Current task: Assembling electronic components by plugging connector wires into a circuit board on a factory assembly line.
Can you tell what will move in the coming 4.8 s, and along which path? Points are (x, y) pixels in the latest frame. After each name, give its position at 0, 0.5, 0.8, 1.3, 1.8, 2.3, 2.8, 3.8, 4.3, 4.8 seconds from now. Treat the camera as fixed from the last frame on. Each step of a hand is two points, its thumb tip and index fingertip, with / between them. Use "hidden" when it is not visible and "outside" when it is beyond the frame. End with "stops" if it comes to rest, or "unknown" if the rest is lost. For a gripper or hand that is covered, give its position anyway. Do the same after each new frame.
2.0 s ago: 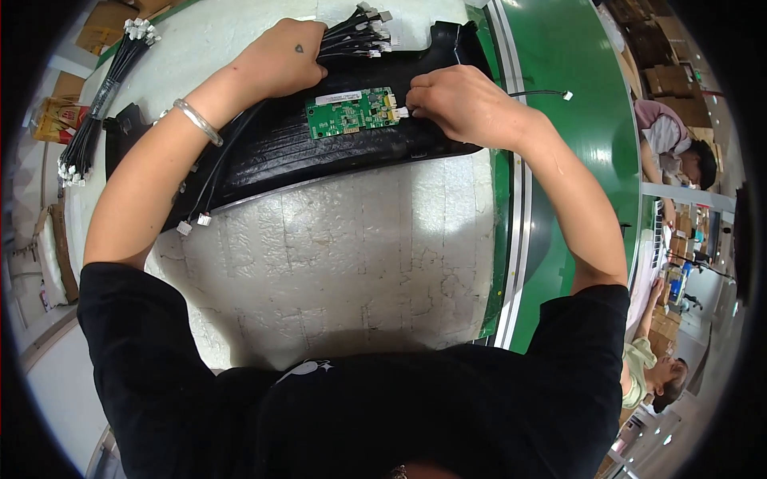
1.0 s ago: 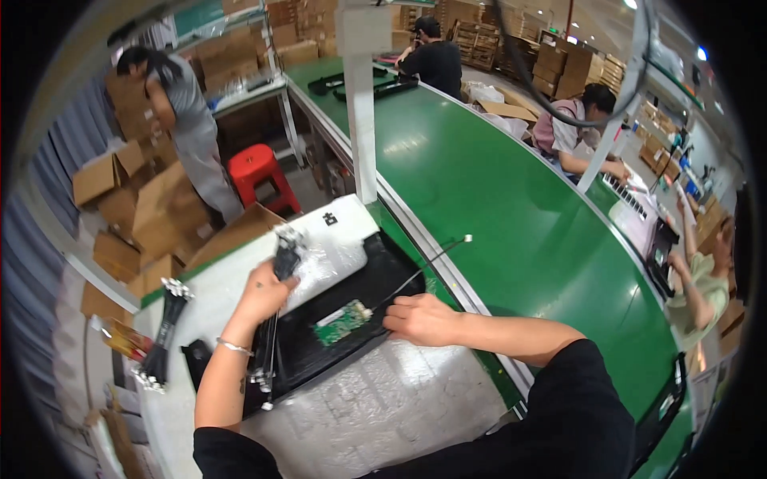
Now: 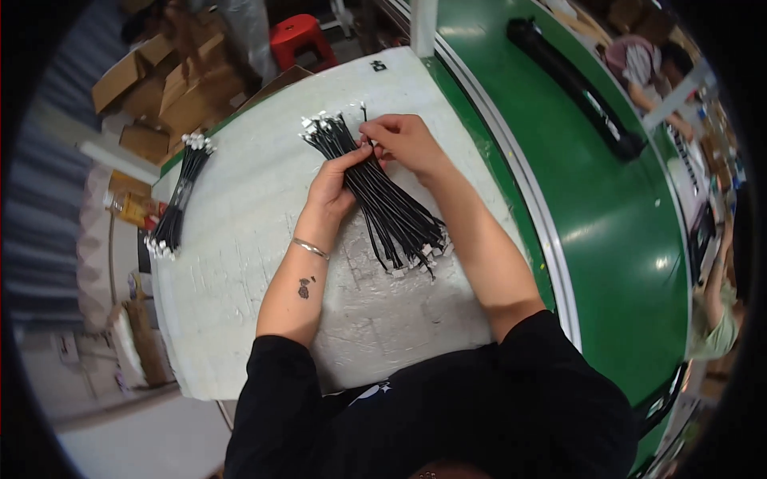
bundle of black wires with white connectors: (376, 194) (318, 199) (348, 206) (333, 202) (331, 196) (338, 197) (338, 195) stops
single black wire with white connectors: (374, 162) (421, 160) (444, 159) (413, 155) (419, 146) (426, 147) (425, 152) (426, 143) (422, 163) (416, 164)
left hand: (367, 148)/(367, 144) (306, 137)/(316, 139) (330, 151)/(336, 152) (320, 153)/(332, 141) (308, 146)/(323, 153) (318, 169)/(324, 153) (328, 163)/(333, 151) (320, 143)/(329, 145) stops
right hand: (368, 127)/(367, 130) (419, 98)/(417, 94) (377, 148)/(376, 141) (330, 168)/(338, 158) (340, 166)/(348, 158) (343, 157)/(349, 152) (347, 167)/(353, 162) (351, 159)/(355, 154) (340, 162)/(349, 160) (340, 160)/(345, 153)

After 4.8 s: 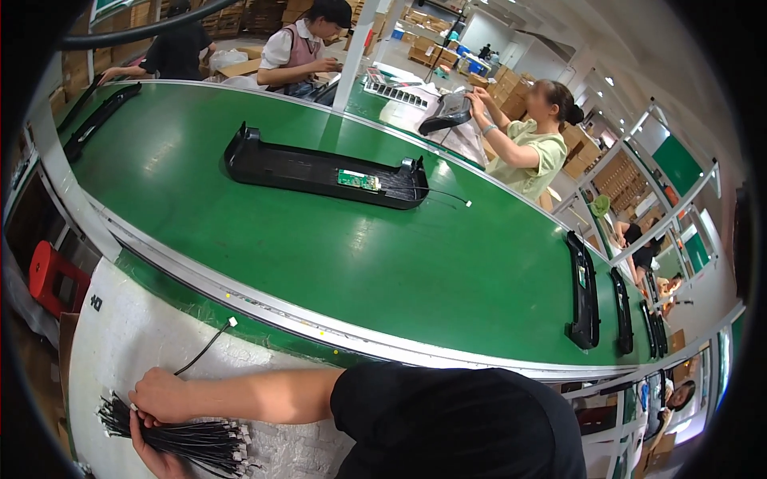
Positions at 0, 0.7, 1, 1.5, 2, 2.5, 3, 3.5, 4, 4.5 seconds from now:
black plastic housing with circuit board: (326, 174) (326, 174) (326, 174) (326, 174) (372, 185) (365, 175) (166, 129) stops
single black wire with white connectors: (198, 356) (183, 335) (183, 334) (156, 351) (174, 356) (170, 349) (167, 362) (198, 347) (198, 343) (210, 348)
left hand: (131, 407)/(136, 410) (124, 399)/(131, 404) (125, 395)/(131, 401) (128, 391)/(135, 396) (144, 406)/(150, 410) (141, 402)/(147, 405) stops
right hand: (153, 410)/(150, 401) (153, 415)/(149, 411) (153, 411)/(148, 404) (194, 313)/(167, 300) (464, 226)/(468, 222) (448, 219)/(450, 214) (129, 278)/(113, 262) (148, 398)/(151, 400) (150, 400)/(156, 396) (166, 407)/(165, 398)

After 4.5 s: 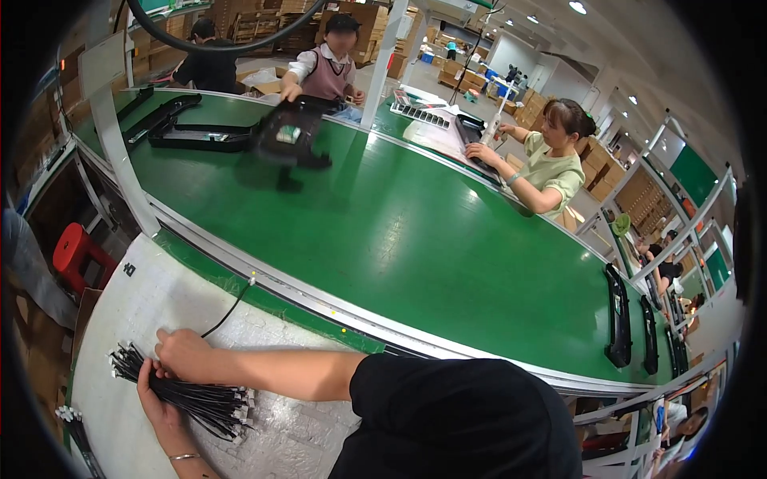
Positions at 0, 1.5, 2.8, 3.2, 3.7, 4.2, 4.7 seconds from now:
bundle of black wires with white connectors: (182, 393) outside (186, 475) (133, 448) (174, 445) (170, 439) (139, 462)
black plastic housing with circuit board: (291, 132) (189, 366) (210, 415) (208, 424) (210, 421) (208, 419) (204, 410)
single black wire with white connectors: (222, 321) (262, 401) (229, 377) (232, 388) (276, 318) (259, 315) (290, 312)
left hand: (146, 358)/(149, 364) (99, 457)/(100, 454) (125, 418)/(129, 379) (150, 431)/(129, 414) (182, 424)/(162, 412) (176, 424)/(161, 413) (121, 423)/(110, 412)
right hand: (169, 367)/(170, 359) (249, 376)/(247, 361) (236, 349)/(233, 349) (233, 364)/(231, 359) (240, 368)/(233, 365) (235, 374)/(229, 370) (286, 411)/(269, 395)

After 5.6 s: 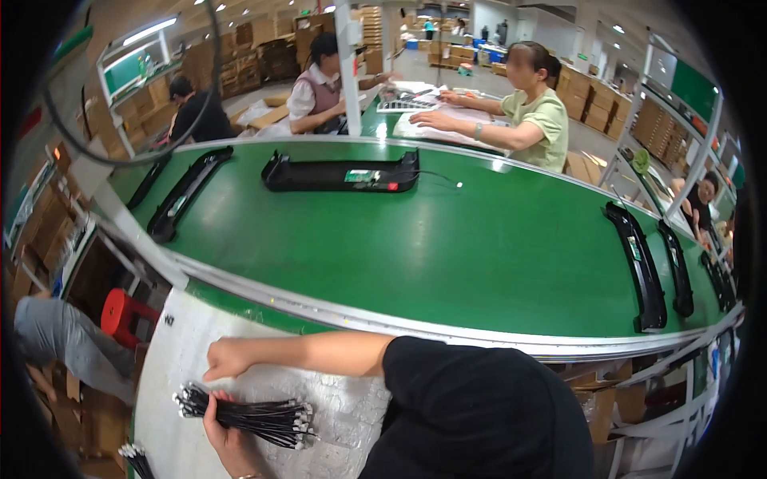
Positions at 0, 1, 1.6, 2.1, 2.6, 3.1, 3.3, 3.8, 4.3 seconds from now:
single black wire with white connectors: hidden (207, 337) (258, 355) (259, 359) (260, 363) (261, 367) (269, 375) hidden hidden
left hand: (214, 397)/(210, 389) (199, 389)/(203, 398) (192, 402)/(199, 405) (201, 405)/(205, 402) (220, 412)/(228, 406) (195, 421)/(183, 409) (173, 421)/(171, 411) (163, 416)/(171, 398) (172, 410)/(177, 392)
right hand: (209, 373)/(228, 371) (182, 330)/(180, 334) (219, 394)/(219, 389) (185, 356)/(187, 354) (185, 395)/(190, 392) (199, 412)/(196, 398) (193, 432)/(196, 419) (186, 438)/(183, 417) (188, 457)/(184, 438)

